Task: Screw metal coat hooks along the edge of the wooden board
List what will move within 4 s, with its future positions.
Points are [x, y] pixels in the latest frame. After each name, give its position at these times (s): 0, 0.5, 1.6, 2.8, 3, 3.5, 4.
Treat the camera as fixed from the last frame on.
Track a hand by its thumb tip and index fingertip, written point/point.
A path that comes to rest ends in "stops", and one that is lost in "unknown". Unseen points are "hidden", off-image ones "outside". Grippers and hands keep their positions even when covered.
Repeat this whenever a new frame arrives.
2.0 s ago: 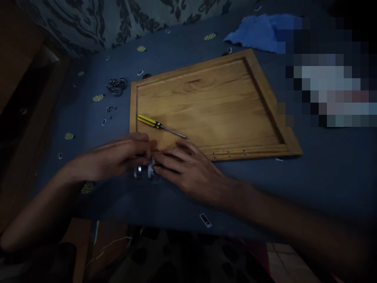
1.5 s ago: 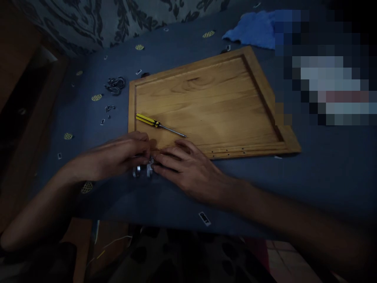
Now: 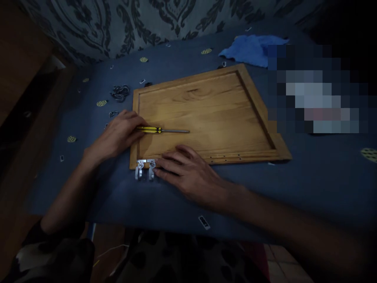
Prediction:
yellow and black screwdriver: [158, 130] [109, 119] [114, 138] [120, 145] [119, 146] [120, 150] [123, 153]
left hand: [146, 131]/[148, 129] [103, 100]/[99, 97] [112, 117]/[110, 116] [110, 127]/[111, 123] [115, 134]/[111, 119] [117, 145]/[101, 124] [118, 154]/[113, 138]

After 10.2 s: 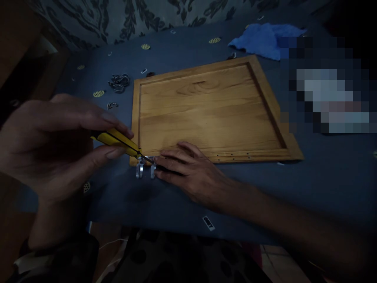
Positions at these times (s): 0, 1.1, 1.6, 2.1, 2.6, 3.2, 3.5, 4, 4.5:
yellow and black screwdriver: hidden [126, 143] [125, 143] [122, 143] [121, 139] [104, 145] [107, 147] [105, 146] [89, 149]

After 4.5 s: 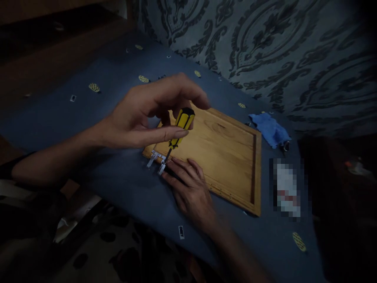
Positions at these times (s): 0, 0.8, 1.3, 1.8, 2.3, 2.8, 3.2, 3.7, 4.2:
yellow and black screwdriver: [178, 132] [182, 134] [185, 136] [187, 135] [185, 128] [187, 135] stops
left hand: [189, 130]/[206, 107] [189, 137]/[208, 121] [195, 147]/[207, 126] [194, 145]/[211, 123] [191, 130]/[207, 106] [190, 138]/[212, 120] [191, 140]/[216, 125] [197, 150]/[212, 127] [193, 143]/[210, 123]

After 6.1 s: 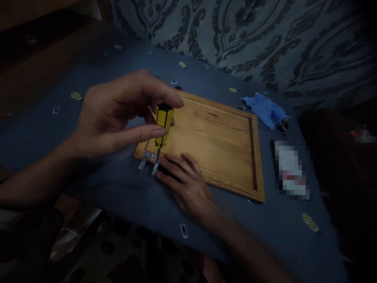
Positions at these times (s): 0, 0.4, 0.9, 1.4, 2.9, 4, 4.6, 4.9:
left hand: [169, 131]/[179, 102] [168, 135]/[179, 110] [170, 138]/[187, 113] [168, 137]/[184, 111] [168, 136]/[183, 108] [170, 142]/[190, 114] [168, 130]/[183, 105] [168, 132]/[183, 108]

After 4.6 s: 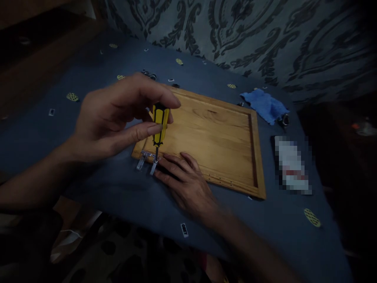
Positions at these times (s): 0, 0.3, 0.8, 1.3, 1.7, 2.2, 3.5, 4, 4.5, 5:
left hand: [163, 129]/[176, 102] [163, 130]/[176, 105] [164, 133]/[181, 110] [164, 132]/[178, 111] [169, 141]/[182, 115] [164, 136]/[185, 111] [166, 132]/[182, 108] [168, 138]/[196, 109] [167, 140]/[190, 118] [171, 144]/[182, 112]

